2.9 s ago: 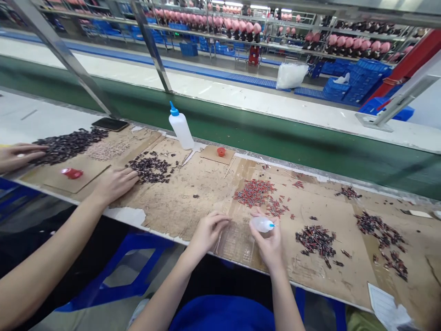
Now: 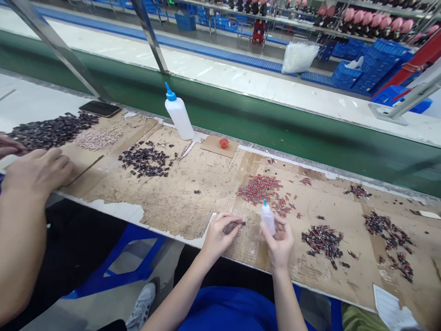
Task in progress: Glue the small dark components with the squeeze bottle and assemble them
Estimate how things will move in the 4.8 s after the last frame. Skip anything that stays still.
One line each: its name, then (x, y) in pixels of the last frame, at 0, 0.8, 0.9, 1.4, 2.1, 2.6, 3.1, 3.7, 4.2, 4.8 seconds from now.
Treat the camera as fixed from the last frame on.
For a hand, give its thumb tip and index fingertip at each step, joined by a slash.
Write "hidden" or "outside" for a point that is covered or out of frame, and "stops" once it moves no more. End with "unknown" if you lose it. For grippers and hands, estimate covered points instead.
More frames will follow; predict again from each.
small squeeze bottle with blue tip: (267, 218) (263, 203) (263, 203) (263, 203) (263, 203) (263, 203) (263, 203) (262, 202) (280, 220) (272, 227)
small dark component: (243, 223) (243, 224) (243, 223) (246, 224) (249, 231) (252, 232) (254, 233) hidden hidden hidden
small red component: hidden (292, 216) (295, 216) (256, 224) (252, 230) (255, 231) (256, 233) hidden hidden hidden
small dark component: (197, 191) (197, 191) (197, 191) (197, 191) (197, 191) (197, 191) (197, 191) (199, 189) (245, 225) (244, 223)
left hand: (238, 224)/(242, 222) (239, 224)/(244, 221) (239, 223)/(243, 222) (242, 226)/(246, 224) (246, 232)/(251, 233) (248, 236)/(254, 234) (252, 237)/(256, 236) (196, 189)/(203, 190) (243, 224)/(245, 226) (240, 225)/(242, 224)
right hand: (262, 222)/(271, 219) (295, 212)/(296, 216) (299, 213)/(295, 218) (255, 229)/(252, 225) (252, 236)/(249, 234) (256, 238)/(252, 238) (256, 238)/(252, 236) (255, 204)/(267, 200) (275, 219)/(279, 215) (267, 221)/(265, 224)

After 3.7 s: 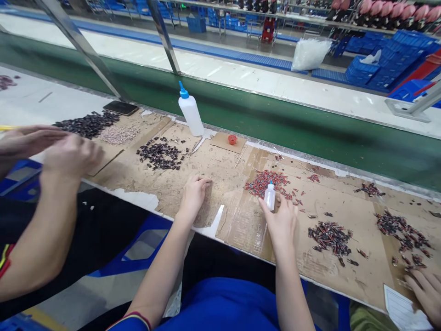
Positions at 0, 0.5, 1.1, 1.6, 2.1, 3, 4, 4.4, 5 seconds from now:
small squeeze bottle with blue tip: (269, 197) (286, 214) (279, 221) (275, 218) (277, 220) (269, 212) (255, 218) stops
small dark component: (209, 183) (252, 218) (251, 217) (251, 217) (251, 217) (251, 216) (250, 218) (258, 220) (264, 223)
small red component: hidden hidden hidden hidden hidden hidden (257, 218) (262, 219) (265, 222)
left hand: (206, 183)/(212, 184) (250, 217)/(252, 220) (247, 219)/(249, 217) (246, 219)/(249, 217) (246, 219)/(249, 217) (246, 218)/(250, 217) (246, 218)/(251, 218) (255, 220)/(259, 219) (261, 228)/(264, 224)
right hand: (262, 198)/(274, 196) (281, 213)/(286, 210) (273, 215)/(271, 219) (268, 215)/(267, 217) (272, 213)/(270, 216) (259, 212)/(266, 208) (257, 222)/(256, 222) (262, 222)/(262, 220) (266, 228)/(264, 226)

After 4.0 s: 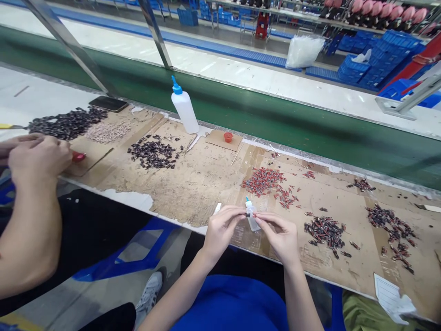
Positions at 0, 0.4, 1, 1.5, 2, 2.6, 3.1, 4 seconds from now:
small squeeze bottle with blue tip: (252, 216) (252, 216) (252, 216) (252, 216) (252, 216) (252, 216) (252, 216) (291, 221)
small dark component: (248, 215) (256, 216) (261, 220) (265, 222) hidden hidden hidden hidden
small red component: (255, 215) (260, 215) (263, 219) (268, 221) hidden hidden hidden hidden
handful of small dark components: hidden hidden hidden hidden (163, 153) (164, 150) (212, 179) (236, 200)
left hand: (244, 215)/(249, 215) (253, 217)/(257, 216) (259, 224)/(262, 221) (263, 226)/(266, 219) (186, 157)/(165, 145) (171, 148)/(170, 149) (214, 177)/(214, 179) (241, 203)/(243, 205)
right hand: (255, 219)/(254, 218) (260, 219)/(260, 216) (264, 224)/(262, 223) (269, 226)/(267, 223) unknown

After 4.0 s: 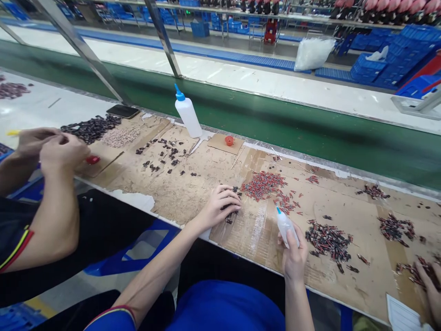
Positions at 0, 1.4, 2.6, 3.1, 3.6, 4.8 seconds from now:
small squeeze bottle with blue tip: (287, 229) (276, 227) (271, 224) (281, 225) (246, 233) (246, 233)
handful of small dark components: (233, 204) (224, 201) stops
small red component: hidden hidden hidden hidden (298, 209) (260, 223)
left hand: (238, 207)/(240, 209) (245, 223)/(250, 224) (243, 223)/(250, 227) (245, 222)/(249, 226) (243, 223)/(247, 226) (252, 223)/(259, 223)
right hand: (286, 229)/(281, 224) (275, 223)/(272, 229) (270, 222)/(268, 228) (344, 255)/(353, 244) (335, 254)/(344, 247) (259, 224)/(258, 224)

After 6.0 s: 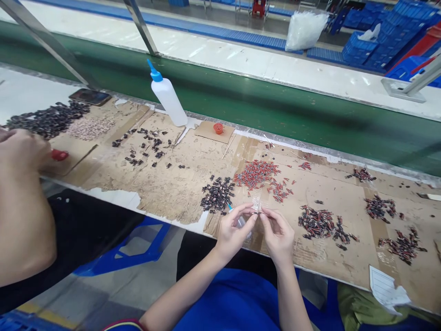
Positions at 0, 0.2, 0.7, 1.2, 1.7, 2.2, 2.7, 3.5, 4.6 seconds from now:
small squeeze bottle with blue tip: (241, 223) (241, 223) (241, 223) (241, 223) (260, 215) (291, 224) (281, 220) (267, 212) (266, 213)
left hand: (255, 217)/(253, 206) (256, 216)/(258, 212) (258, 216)/(261, 214) (248, 218)/(258, 213) (225, 202)/(238, 202) (238, 206)/(243, 211) (241, 213)/(243, 214) (240, 213)/(242, 210) (240, 213)/(242, 211)
right hand: (262, 216)/(259, 212) (265, 214)/(260, 210) (263, 216)/(262, 211) (263, 221)/(268, 210) (257, 220)/(261, 214) (294, 220)/(288, 218) (279, 216)/(278, 221) (264, 211)/(264, 216) (265, 211)/(263, 215)

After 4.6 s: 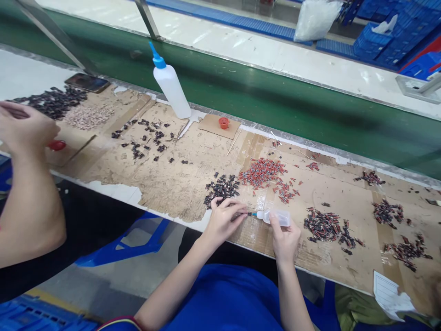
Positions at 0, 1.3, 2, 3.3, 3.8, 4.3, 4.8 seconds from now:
small dark component: (249, 213) (243, 207) (249, 212) (253, 223) (253, 223) (255, 225) (261, 224)
small red component: hidden (270, 181) (253, 211) (256, 223) (256, 223) (259, 227) (264, 227)
left hand: (244, 213)/(247, 211) (237, 207)/(244, 206) (245, 214)/(253, 211) (248, 226)/(258, 224) (250, 226)/(257, 225) (254, 227)/(255, 216) (260, 225)/(258, 214)
right hand: (271, 213)/(269, 217) (269, 178)/(267, 184) (254, 214)/(257, 207) (260, 226)/(259, 216) (261, 227)/(258, 220) (262, 229)/(264, 215) (267, 231)/(262, 224)

